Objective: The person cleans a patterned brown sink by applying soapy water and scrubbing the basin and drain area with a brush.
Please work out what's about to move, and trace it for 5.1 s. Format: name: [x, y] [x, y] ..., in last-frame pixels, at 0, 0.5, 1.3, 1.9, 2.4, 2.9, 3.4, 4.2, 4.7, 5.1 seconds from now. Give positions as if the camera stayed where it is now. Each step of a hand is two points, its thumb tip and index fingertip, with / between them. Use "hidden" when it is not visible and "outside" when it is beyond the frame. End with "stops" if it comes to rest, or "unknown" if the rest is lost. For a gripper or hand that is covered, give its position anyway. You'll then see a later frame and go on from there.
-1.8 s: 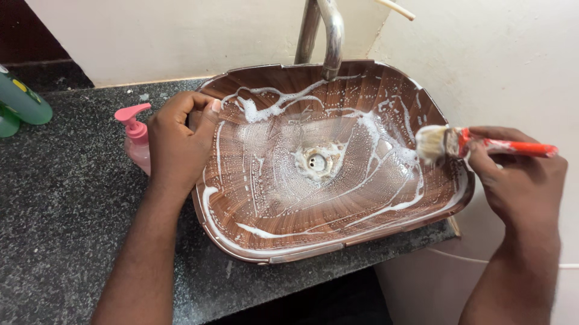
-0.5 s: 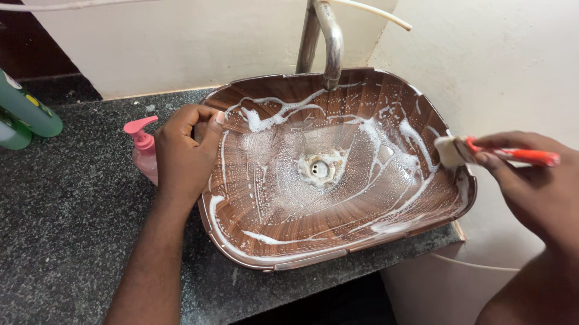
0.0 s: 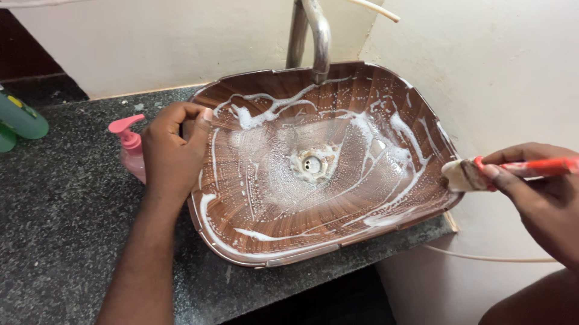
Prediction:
paintbrush with red handle: [502, 172] [469, 146] [376, 76] [294, 93] [317, 86] [364, 61] [397, 59] [420, 71] [408, 105] [378, 115]
right hand: [486, 167]/[481, 163] [468, 150]/[463, 145] [373, 88]/[373, 74] [296, 95]/[292, 86] [327, 90]/[326, 77] [363, 63]/[361, 54] [394, 56]/[395, 49] [423, 58]/[414, 49] [406, 83]/[407, 90] [364, 101]/[380, 109]

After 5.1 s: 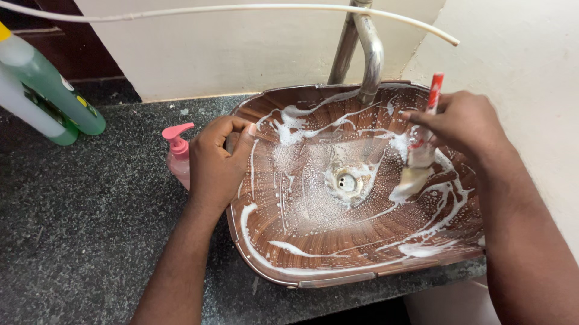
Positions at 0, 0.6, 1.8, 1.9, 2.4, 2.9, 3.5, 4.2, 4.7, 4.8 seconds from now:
paintbrush with red handle: [423, 137] [398, 117] [359, 174] [356, 172] [327, 135] [316, 127] [321, 130] [333, 128] [352, 124] [363, 122]
right hand: [409, 121]/[426, 131] [393, 109]/[395, 106] [357, 174]/[353, 171] [355, 171]/[350, 167] [327, 149]/[328, 129] [328, 145]/[319, 126] [321, 143]/[321, 134] [331, 140]/[339, 133] [349, 136]/[357, 132] [358, 124]/[368, 127]

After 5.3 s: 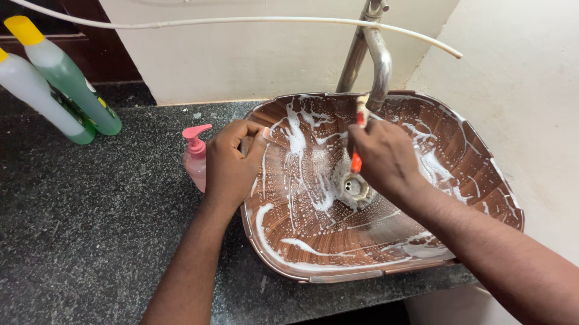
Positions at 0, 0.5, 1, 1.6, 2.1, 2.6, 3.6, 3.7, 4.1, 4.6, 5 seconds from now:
paintbrush with red handle: [360, 128] [320, 143] [315, 143] [305, 148] [306, 138] [292, 165] [298, 196] [299, 197] [292, 165] [288, 175] [290, 157]
left hand: [266, 133]/[260, 134] [266, 132]/[260, 135] [265, 131]/[260, 132] [241, 119]/[259, 130] [239, 119]/[253, 128] [232, 119]/[251, 129] [228, 118]/[249, 129] [226, 121]/[250, 132] [225, 127]/[252, 134] [211, 129]/[251, 132] [212, 131]/[251, 134]
right hand: [354, 136]/[360, 139] [325, 163]/[315, 146] [311, 169]/[307, 140] [311, 175]/[300, 151] [308, 162]/[298, 137] [300, 183]/[286, 166] [309, 211]/[292, 199] [309, 211]/[293, 197] [294, 186]/[283, 166] [292, 199]/[280, 176] [292, 181]/[283, 157]

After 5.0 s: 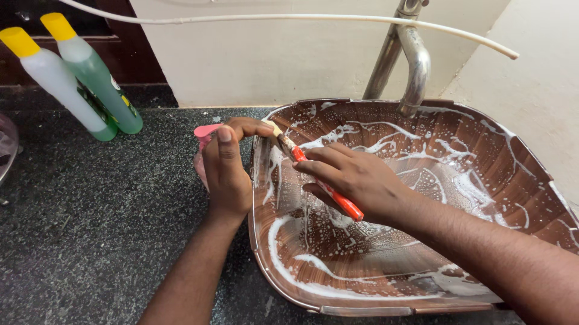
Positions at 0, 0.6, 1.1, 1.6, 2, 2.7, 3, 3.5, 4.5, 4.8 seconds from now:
paintbrush with red handle: [308, 165] [313, 213] [312, 209] [341, 235] [326, 207] [329, 196] [355, 216] [342, 158] [343, 150] [341, 146]
left hand: [220, 129]/[266, 136] [217, 129]/[265, 137] [213, 131]/[264, 137] [213, 128]/[264, 140] [216, 127]/[266, 138] [259, 123]/[271, 138] stops
right hand: [309, 192]/[300, 165] [317, 230]/[304, 215] [317, 226]/[299, 215] [348, 231]/[336, 243] [321, 213]/[313, 219] [330, 202]/[321, 213] [362, 217]/[360, 235] [344, 171]/[335, 164] [340, 169]/[344, 158] [341, 167]/[343, 152]

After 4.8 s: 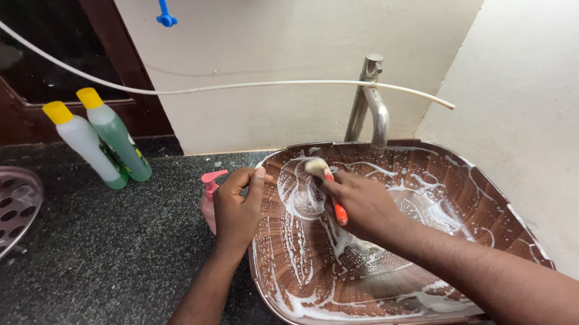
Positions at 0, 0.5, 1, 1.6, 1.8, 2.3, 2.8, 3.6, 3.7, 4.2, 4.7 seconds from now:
paintbrush with red handle: [330, 186] [323, 195] [336, 196] [335, 204] [341, 201] [345, 207] [345, 211] [333, 204] [332, 200] [325, 194] [314, 204]
left hand: [262, 173]/[267, 181] [262, 172]/[267, 180] [263, 173]/[268, 179] [274, 175]/[272, 178] [263, 170]/[264, 176] [255, 116]/[295, 144] [272, 121]/[294, 142] [350, 193]/[354, 175] [346, 189]/[346, 172] [337, 184]/[324, 176] [334, 188]/[312, 183]
right hand: [332, 205]/[333, 191] [329, 217]/[320, 204] [342, 218]/[334, 204] [342, 212]/[334, 201] [348, 217]/[337, 200] [354, 219]/[343, 205] [352, 223]/[341, 207] [336, 225]/[345, 207] [354, 229]/[345, 197] [377, 215]/[391, 207] [347, 208]/[355, 208]

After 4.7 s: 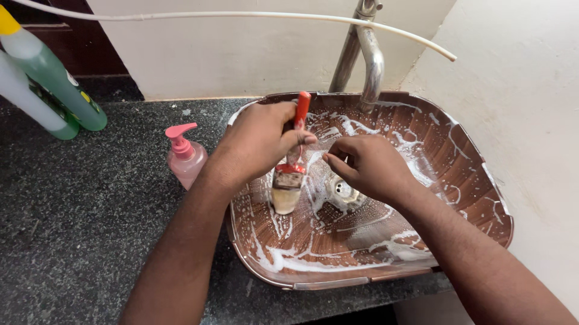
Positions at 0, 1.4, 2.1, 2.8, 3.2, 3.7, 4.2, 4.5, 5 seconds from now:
paintbrush with red handle: [293, 155] [270, 107] [262, 122] [259, 174] [258, 172] [258, 167] [265, 155] [266, 149] [270, 113]
left hand: [316, 138]/[292, 132] [277, 94]/[277, 91] [275, 102]/[265, 112] [281, 140]/[264, 147] [283, 138]/[262, 146] [280, 135]/[264, 139] [285, 132]/[269, 132] [282, 127]/[269, 125] [273, 114]/[288, 101]
right hand: [327, 160]/[335, 159] [324, 175]/[336, 174] [326, 172]/[337, 170] [329, 174]/[336, 172] [328, 179]/[336, 177] [329, 181]/[336, 178] [328, 187]/[337, 182] [327, 190]/[335, 185] [329, 192]/[335, 184]

